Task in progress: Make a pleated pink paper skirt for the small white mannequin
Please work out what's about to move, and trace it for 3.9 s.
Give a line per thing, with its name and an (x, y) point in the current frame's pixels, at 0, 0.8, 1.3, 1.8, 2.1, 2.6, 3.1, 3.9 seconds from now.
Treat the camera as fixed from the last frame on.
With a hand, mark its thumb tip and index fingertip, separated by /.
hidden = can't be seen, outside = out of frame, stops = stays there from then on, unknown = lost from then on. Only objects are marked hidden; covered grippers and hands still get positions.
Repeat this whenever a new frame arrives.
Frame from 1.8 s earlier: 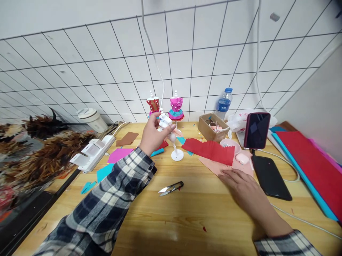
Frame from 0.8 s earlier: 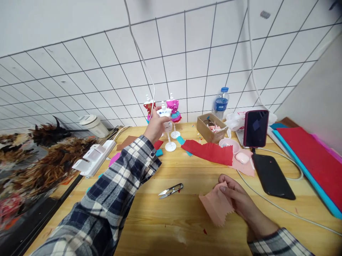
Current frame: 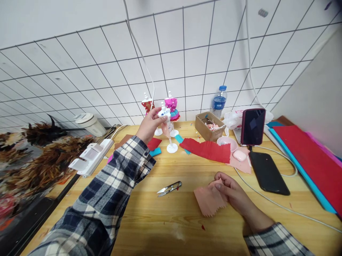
pink paper strip with jagged edge: (209, 200) (226, 172) (213, 175) (179, 171) (165, 181) (155, 176) (175, 190) (165, 180)
black thread snips: (169, 188) (169, 188) (197, 168) (199, 163) stops
left hand: (168, 117)/(163, 109) (170, 171)/(170, 159) (193, 172)/(195, 170) (146, 169)/(149, 168) (159, 193)/(159, 171) (153, 174)/(154, 175) (164, 186)/(171, 189) (152, 180)/(154, 177)
right hand: (215, 183)/(218, 183) (230, 170)/(233, 171) (218, 176)/(221, 177) (183, 183)/(175, 185) (166, 178)/(172, 178) (188, 214)/(176, 199) (216, 181)/(210, 166) (178, 187)/(171, 178)

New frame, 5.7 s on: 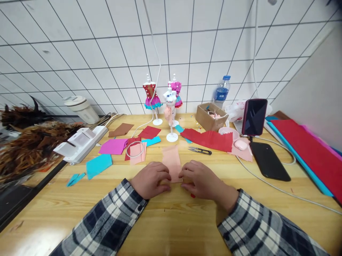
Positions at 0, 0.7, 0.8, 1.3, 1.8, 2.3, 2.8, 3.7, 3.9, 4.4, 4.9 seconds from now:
pink paper strip with jagged edge: (172, 164) (177, 177) (177, 180) (175, 182) (175, 182) (176, 180) (176, 181) (190, 132) (183, 144) (177, 149) (176, 150)
left hand: (172, 185)/(171, 181) (173, 186)/(173, 186) (173, 180)/(173, 180) (176, 161)/(174, 161) (173, 159)/(174, 157) (171, 159)/(173, 161) (170, 159)/(174, 161) (157, 144)/(157, 138) (158, 150)/(157, 144) (178, 166)/(178, 165) (176, 164)/(176, 166)
right hand: (183, 183)/(181, 180) (183, 175)/(182, 175) (183, 173)/(180, 173) (184, 159)/(182, 154) (182, 158)/(180, 156) (183, 157)/(180, 155) (184, 158)/(181, 160) (202, 138)/(199, 138) (184, 156)/(184, 158) (184, 164)/(185, 166) (185, 166)/(184, 166)

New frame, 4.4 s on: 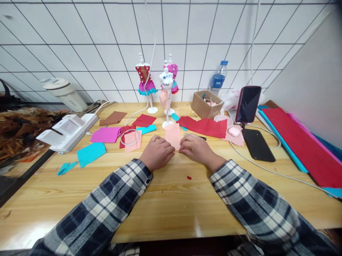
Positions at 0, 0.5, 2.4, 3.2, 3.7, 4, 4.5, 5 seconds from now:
pink paper strip with jagged edge: (173, 136) (171, 137) (171, 140) (172, 174) (172, 177) (172, 174) (175, 169) (178, 138)
left hand: (174, 152)/(173, 152) (172, 150)/(172, 153) (135, 144)/(130, 143) (152, 137)/(163, 135) (178, 154)/(177, 157) (181, 151)/(179, 153) (181, 147)/(180, 143) (173, 147)/(169, 141)
right hand: (180, 150)/(180, 152) (180, 152)/(179, 152) (180, 153)/(178, 153) (188, 158)/(188, 157) (185, 162)/(185, 161) (185, 152)/(185, 152) (184, 145)/(184, 146) (183, 148)/(183, 150)

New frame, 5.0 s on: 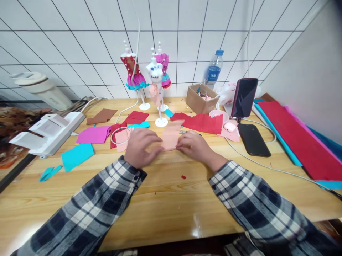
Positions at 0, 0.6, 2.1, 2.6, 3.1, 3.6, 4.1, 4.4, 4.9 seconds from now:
pink paper strip with jagged edge: (171, 137) (167, 138) (169, 139) (167, 136) (181, 179) (172, 177) (167, 175) (164, 174) (163, 171)
left hand: (164, 147)/(161, 140) (170, 153)/(168, 154) (172, 152)/(174, 155) (174, 154)/(173, 148) (157, 131)/(168, 140) (174, 154)/(173, 151) (171, 152)/(170, 153) (171, 151)/(170, 152) (164, 149)/(164, 151)
right hand: (177, 147)/(177, 149) (178, 154)/(177, 152) (182, 148)/(184, 147) (177, 149)/(176, 151) (187, 155)/(186, 158) (179, 152)/(178, 154) (175, 151)/(172, 146) (175, 151)/(174, 149) (177, 149)/(176, 150)

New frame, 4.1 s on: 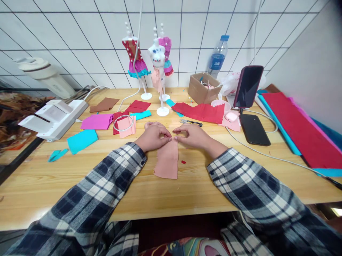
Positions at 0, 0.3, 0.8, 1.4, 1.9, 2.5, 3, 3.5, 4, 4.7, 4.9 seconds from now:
pink paper strip with jagged edge: (167, 160) (164, 159) (163, 156) (165, 155) (160, 156) (165, 161) stops
thin white tape roll: (123, 124) (123, 124) (123, 124) (123, 124) (123, 124) (123, 124) (123, 123) (146, 120) (154, 132) (161, 129) (160, 128)
left hand: (171, 139)/(170, 140) (171, 138)/(170, 140) (165, 136)/(164, 138) (160, 135)/(161, 137) (157, 138)/(163, 142) (158, 136)/(160, 135) (123, 130)/(123, 129) (148, 130)/(147, 130) (162, 142)/(163, 140) (162, 145)/(167, 144) (162, 146)/(167, 144)
right hand: (175, 138)/(173, 133) (175, 138)/(174, 137) (177, 136)/(176, 137) (175, 137)/(175, 139) (178, 146)/(176, 145) (183, 131)/(175, 129) (183, 130)/(176, 130) (177, 132)/(174, 127) (166, 143)/(165, 131) (170, 142)/(170, 125) (169, 143)/(167, 133)

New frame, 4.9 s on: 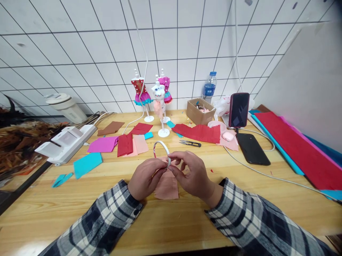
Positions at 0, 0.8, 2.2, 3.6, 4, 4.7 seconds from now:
thin white tape roll: (162, 154) (159, 155) (137, 146) (141, 147) stops
small piece of white tape: hidden hidden (173, 157) (170, 158) (169, 160) (167, 161)
left hand: (164, 169)/(169, 167) (162, 167)/(170, 165) (139, 150)/(138, 149) (168, 169)/(174, 161) (170, 167)/(172, 167) (162, 165)/(170, 167)
right hand: (170, 167)/(168, 158) (171, 165)/(171, 162) (172, 156)/(174, 158) (174, 162)/(172, 163) (171, 165)/(170, 167) (170, 165)/(165, 165)

